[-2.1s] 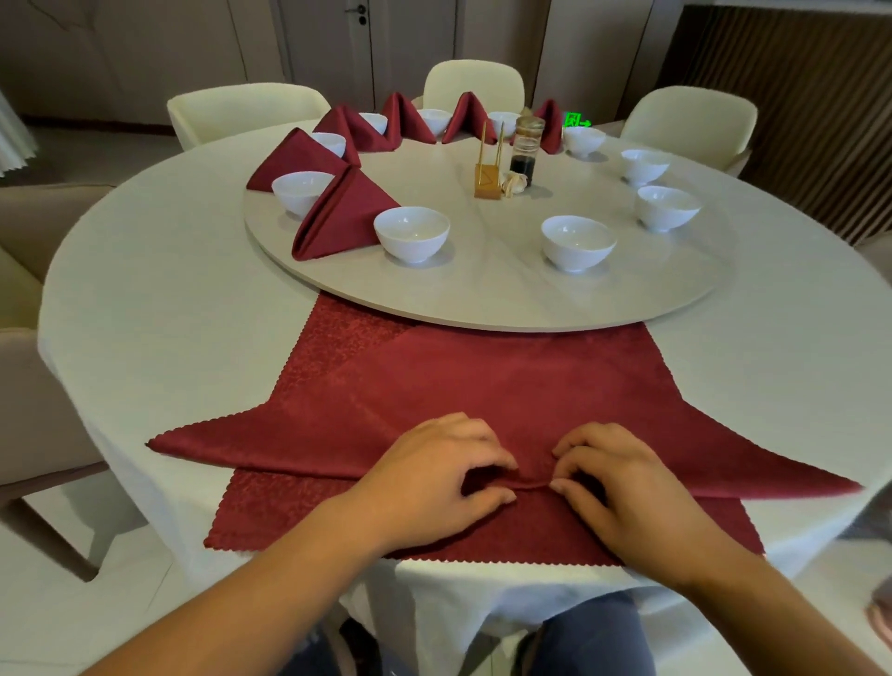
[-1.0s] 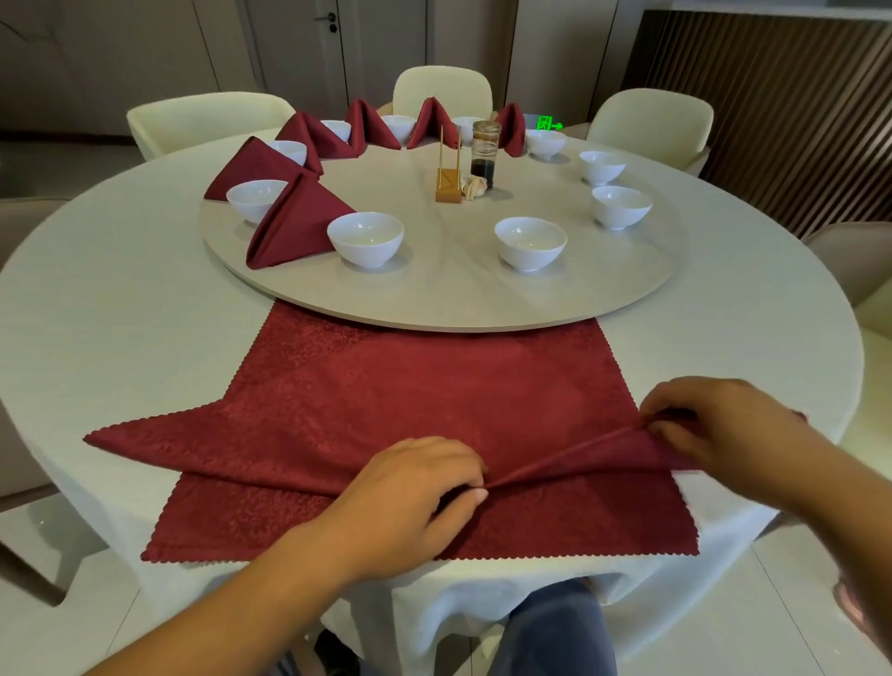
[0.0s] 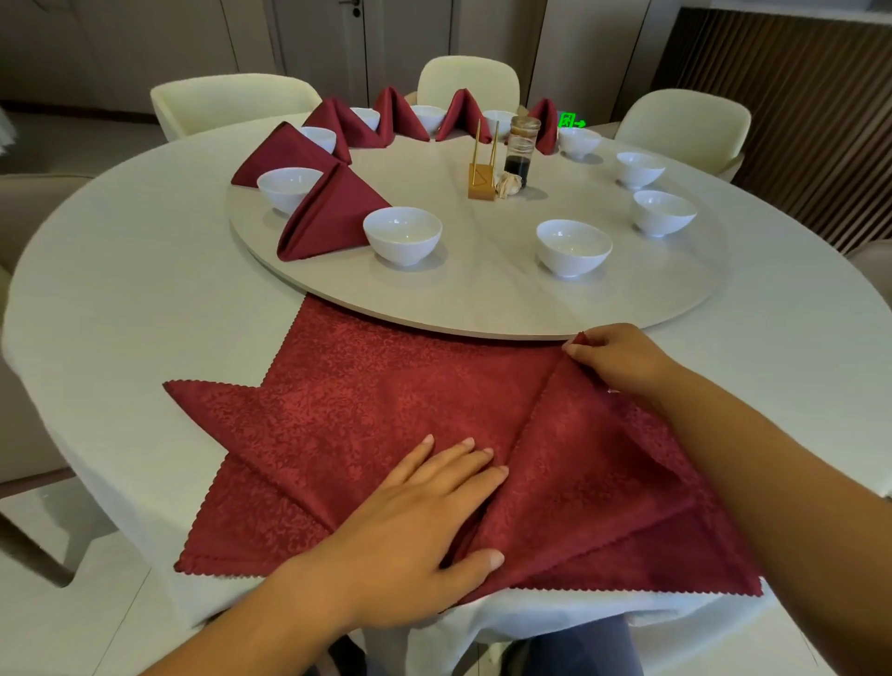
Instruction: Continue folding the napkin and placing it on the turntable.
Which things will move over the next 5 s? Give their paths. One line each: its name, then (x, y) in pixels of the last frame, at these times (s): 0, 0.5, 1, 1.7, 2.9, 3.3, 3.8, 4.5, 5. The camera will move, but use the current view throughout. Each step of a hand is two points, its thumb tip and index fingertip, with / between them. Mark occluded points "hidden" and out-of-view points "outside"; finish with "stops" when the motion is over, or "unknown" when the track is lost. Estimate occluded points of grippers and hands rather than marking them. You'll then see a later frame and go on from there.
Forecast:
red cloth napkin: (467, 443) (458, 449) (458, 449) (470, 455) (467, 445) (468, 446) (475, 457) (463, 439) (490, 461)
left hand: (506, 552)/(517, 458) (496, 550)/(527, 478) (499, 554)/(522, 478) (504, 562)/(519, 473) (502, 559)/(514, 472) (500, 559)/(516, 471) (492, 596)/(510, 552) (527, 555)/(532, 533) (574, 569)/(581, 529)
right hand: (567, 346)/(568, 360) (544, 352)/(565, 359) (559, 353)/(580, 343) (640, 521)/(621, 448) (563, 392)/(560, 347) (555, 387)/(557, 352) (614, 567)/(597, 535) (627, 453)/(608, 440) (606, 523)/(597, 514)

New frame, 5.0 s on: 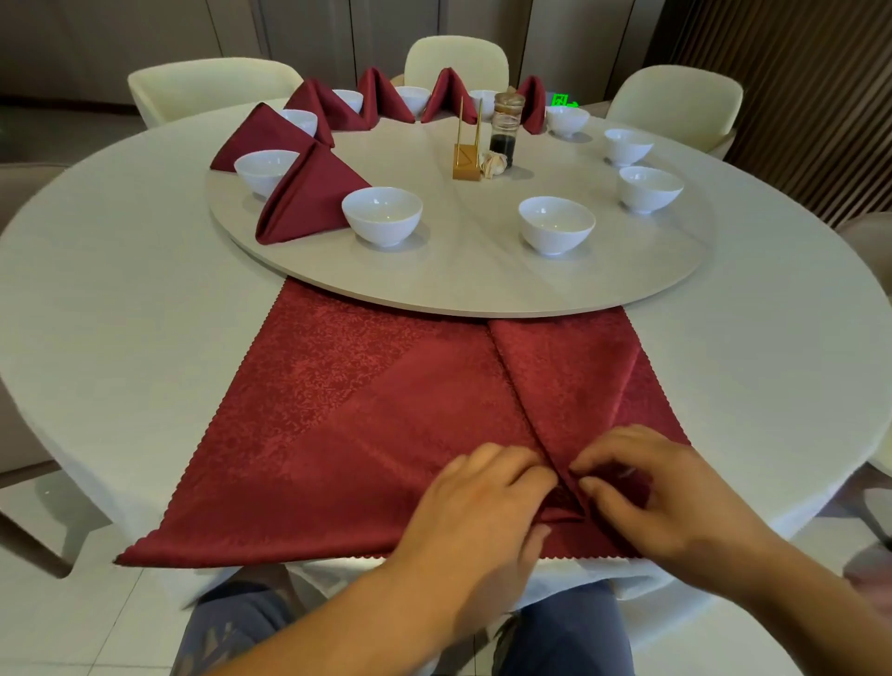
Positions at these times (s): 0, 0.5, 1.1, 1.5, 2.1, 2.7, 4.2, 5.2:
red cloth napkin: (467, 435) (479, 443) (518, 443) (542, 405) (551, 397) (554, 398) (569, 400) (566, 405)
left hand: (549, 538)/(557, 499) (448, 582)/(478, 556) (424, 503)/(431, 494) (447, 341)/(443, 338) (457, 322)/(439, 301) (481, 339)/(461, 316) (513, 397)/(477, 373) (479, 423)/(470, 406)
right hand: (582, 492)/(572, 483) (586, 517)/(591, 524) (634, 507)/(647, 519) (644, 474)/(671, 500) (637, 478)/(648, 480) (635, 478)/(643, 482) (639, 442)/(654, 467) (550, 370)/(560, 381)

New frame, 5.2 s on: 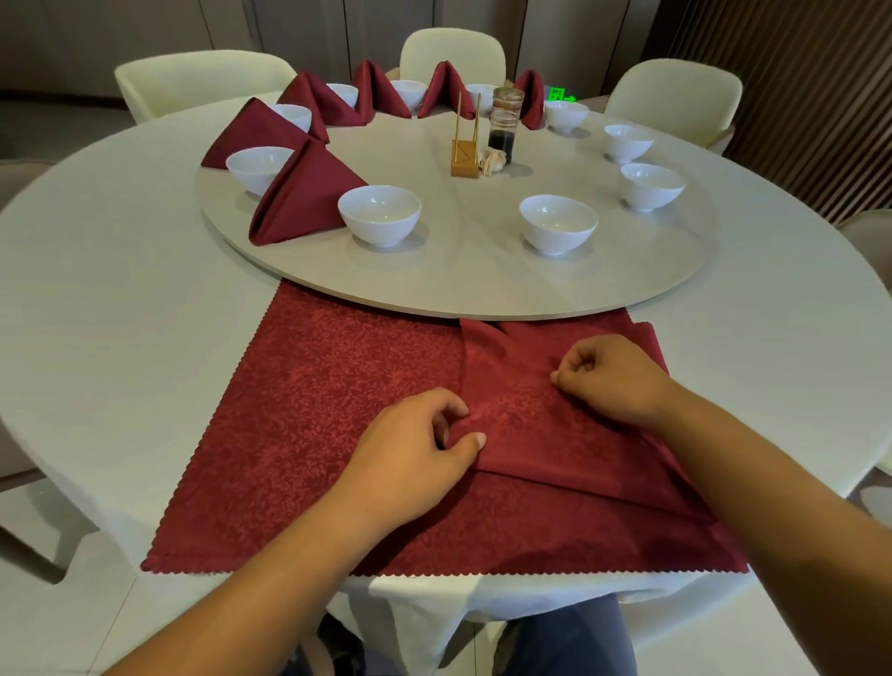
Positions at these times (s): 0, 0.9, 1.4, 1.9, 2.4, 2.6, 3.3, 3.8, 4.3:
red cloth napkin: (571, 413) (548, 416) (530, 417) (525, 423) (518, 416) stops
left hand: (483, 432)/(473, 414) (447, 442)/(445, 427) (579, 508)/(589, 441) (517, 527)/(506, 436) (473, 522)/(459, 427) (490, 483)/(472, 411) (468, 385)/(449, 328) (498, 419)/(487, 419) (534, 488)/(521, 489)
right hand: (553, 374)/(564, 386) (647, 524)/(643, 518) (629, 513)/(628, 524) (628, 511)/(629, 520) (559, 510)/(543, 434) (560, 508)/(550, 449) (558, 514)/(549, 449) (563, 515)/(542, 443) (592, 533)/(579, 495)

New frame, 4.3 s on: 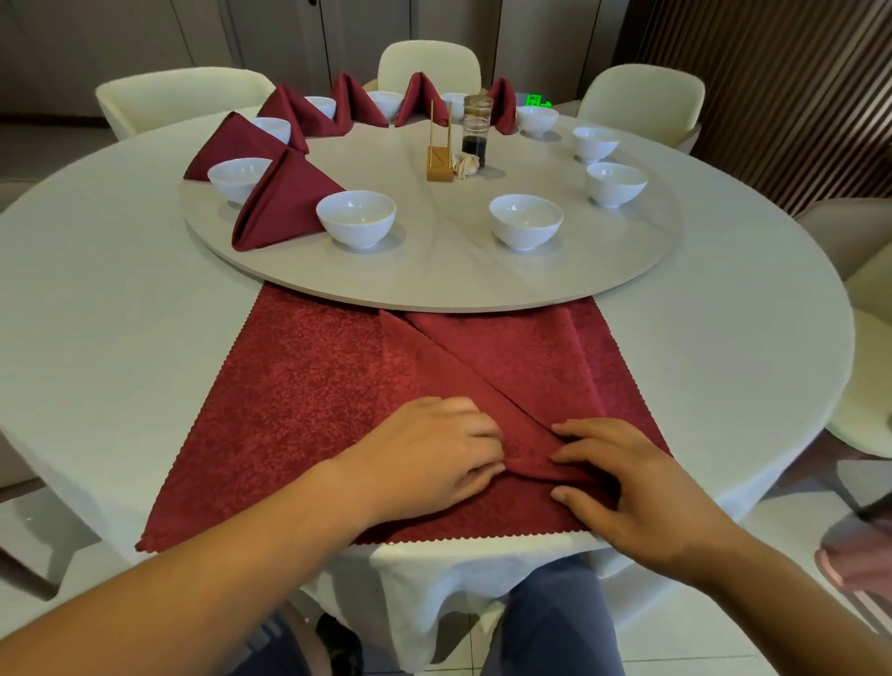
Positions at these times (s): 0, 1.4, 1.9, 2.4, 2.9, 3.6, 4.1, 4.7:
red cloth napkin: (488, 393) (470, 457) (457, 407) (454, 394) (456, 380) stops
left hand: (502, 459)/(494, 463) (406, 398)/(405, 402) (373, 361)/(393, 351) (429, 464)/(437, 438) (422, 388)/(423, 374) (418, 403)/(426, 388) (425, 382)/(410, 380) (422, 403)/(430, 380)
right hand: (556, 496)/(546, 464) (529, 408)/(534, 431) (539, 348)/(525, 342) (487, 468)/(486, 439) (497, 395)/(498, 390) (503, 410)/(499, 394) (499, 398)/(501, 394) (491, 398)/(492, 389)

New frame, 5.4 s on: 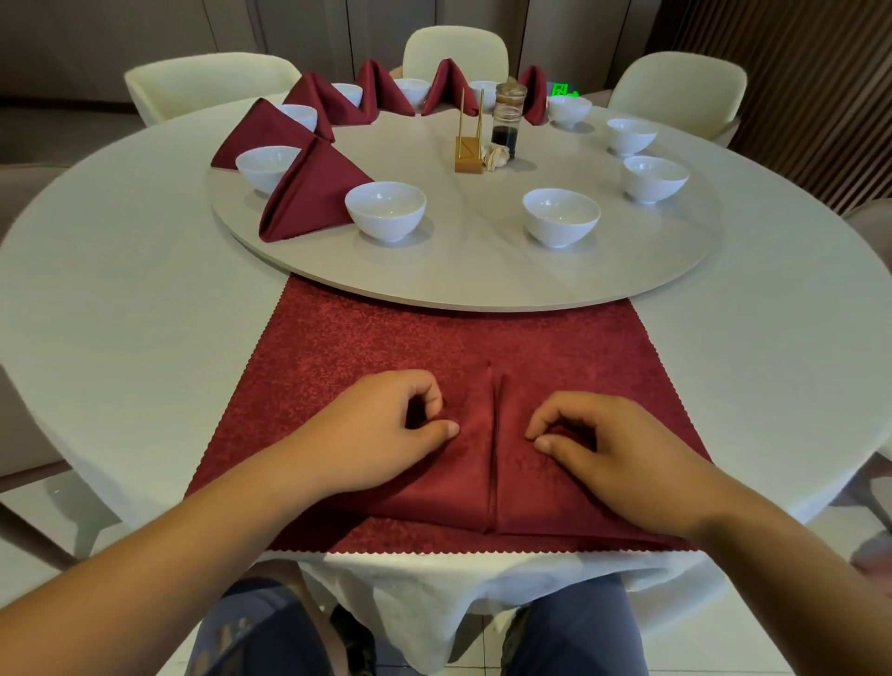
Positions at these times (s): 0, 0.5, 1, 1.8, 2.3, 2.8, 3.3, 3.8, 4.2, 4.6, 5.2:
red cloth napkin: (492, 463) (492, 445) (499, 450) (492, 447) (494, 448) (485, 443) (489, 446) (484, 444) (493, 445) (497, 445) (490, 449)
left hand: (459, 428)/(428, 427) (465, 400)/(434, 392) (499, 448)/(515, 395) (505, 484)/(500, 411) (506, 485)/(500, 408) (464, 506)/(464, 489) (457, 535)/(460, 470) (378, 503)/(370, 413) (497, 448)/(506, 393) (509, 411)/(500, 351) (489, 510)/(486, 470)
right hand: (536, 441)/(525, 445) (520, 410)/(506, 405) (514, 416)/(501, 403) (542, 555)/(524, 483) (633, 531)/(630, 477) (504, 494)/(491, 475) (490, 525)/(486, 491) (503, 529)/(487, 493) (508, 540)/(484, 497) (505, 544)/(482, 497) (535, 521)/(513, 477)

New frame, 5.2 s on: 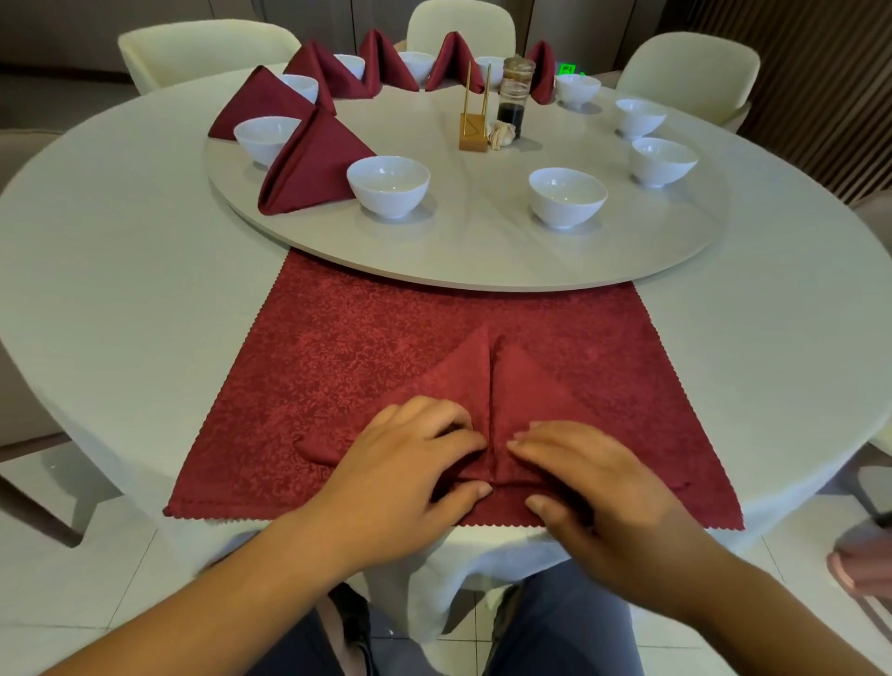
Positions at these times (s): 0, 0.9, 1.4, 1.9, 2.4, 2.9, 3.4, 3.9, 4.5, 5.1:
red cloth napkin: (492, 425) (495, 419) (486, 433) (465, 418) (456, 426) (460, 434) (459, 431) (449, 427) (448, 434) (464, 426)
left hand: (489, 485)/(487, 447) (486, 464)/(490, 463) (456, 444)/(469, 444) (435, 402)/(389, 336) (457, 440)/(425, 343) (444, 416)/(438, 352) (422, 405)/(425, 353) (373, 375)/(403, 346) (457, 438)/(460, 369) (476, 475)/(456, 368)
right hand: (535, 496)/(514, 454) (611, 488)/(589, 456) (505, 492)/(489, 397) (519, 399)/(504, 392) (516, 411)/(496, 411) (524, 412)/(500, 407) (441, 466)/(438, 399) (461, 473)/(449, 405) (480, 465)/(469, 395) (525, 462)/(530, 382)

